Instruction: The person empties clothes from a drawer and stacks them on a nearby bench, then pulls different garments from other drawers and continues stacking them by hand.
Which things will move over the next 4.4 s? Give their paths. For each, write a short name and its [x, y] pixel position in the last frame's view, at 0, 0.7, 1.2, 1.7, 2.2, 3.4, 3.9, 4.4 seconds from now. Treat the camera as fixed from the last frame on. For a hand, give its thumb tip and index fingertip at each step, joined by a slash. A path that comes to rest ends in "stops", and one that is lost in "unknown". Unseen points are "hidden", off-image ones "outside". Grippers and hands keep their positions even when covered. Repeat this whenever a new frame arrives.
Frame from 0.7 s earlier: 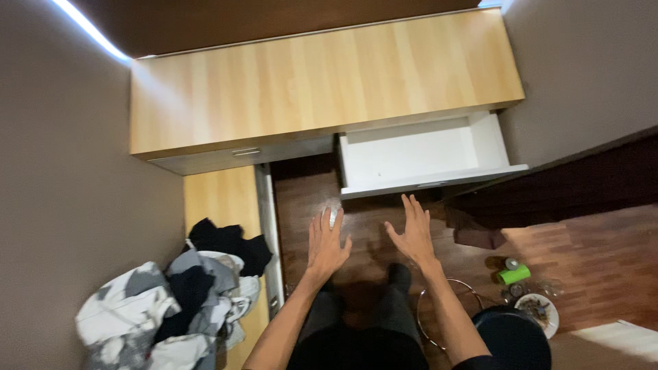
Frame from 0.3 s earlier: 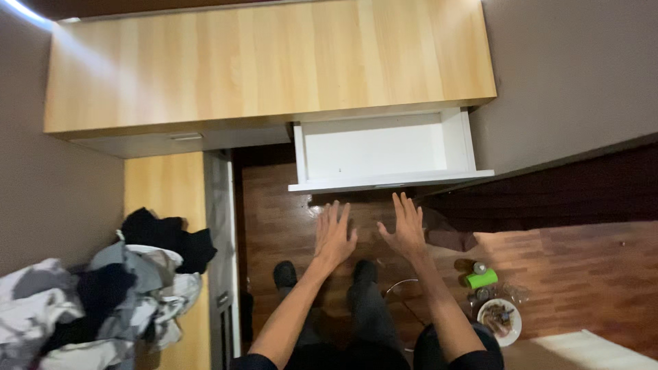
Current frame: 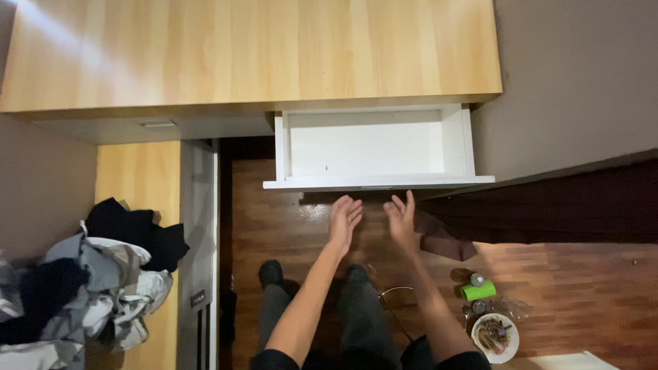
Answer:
white drawer with gray front: [376, 154] [375, 153] [377, 147] [375, 130] [377, 122] [378, 116] [360, 105] [360, 105]
left hand: [349, 201]/[349, 195] [327, 190]/[328, 186] [324, 178]/[330, 174] [318, 147]/[328, 144] [318, 129]/[328, 127] [322, 130]/[330, 124] [316, 155]/[329, 140] [337, 224]/[312, 183]
right hand: [389, 203]/[410, 192] [417, 185]/[414, 184] [423, 172]/[415, 171] [427, 138]/[413, 138] [427, 119]/[413, 120] [425, 122]/[406, 117] [435, 142]/[410, 134] [361, 220]/[385, 166]

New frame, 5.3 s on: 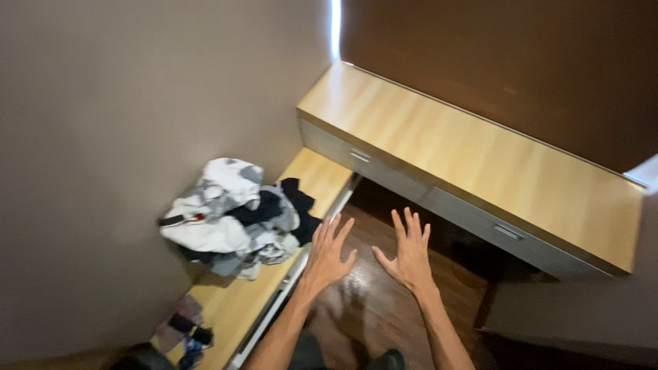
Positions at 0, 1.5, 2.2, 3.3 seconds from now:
white and gray patterned garment: [214, 206] [278, 210] [305, 202] [437, 255]
left hand: [353, 253]/[350, 218] [239, 220]/[225, 196] [239, 210]/[235, 192] [380, 230]/[387, 220]
right hand: [373, 250]/[395, 210] [257, 197]/[251, 173] [299, 198]/[298, 184] [483, 287]/[491, 276]

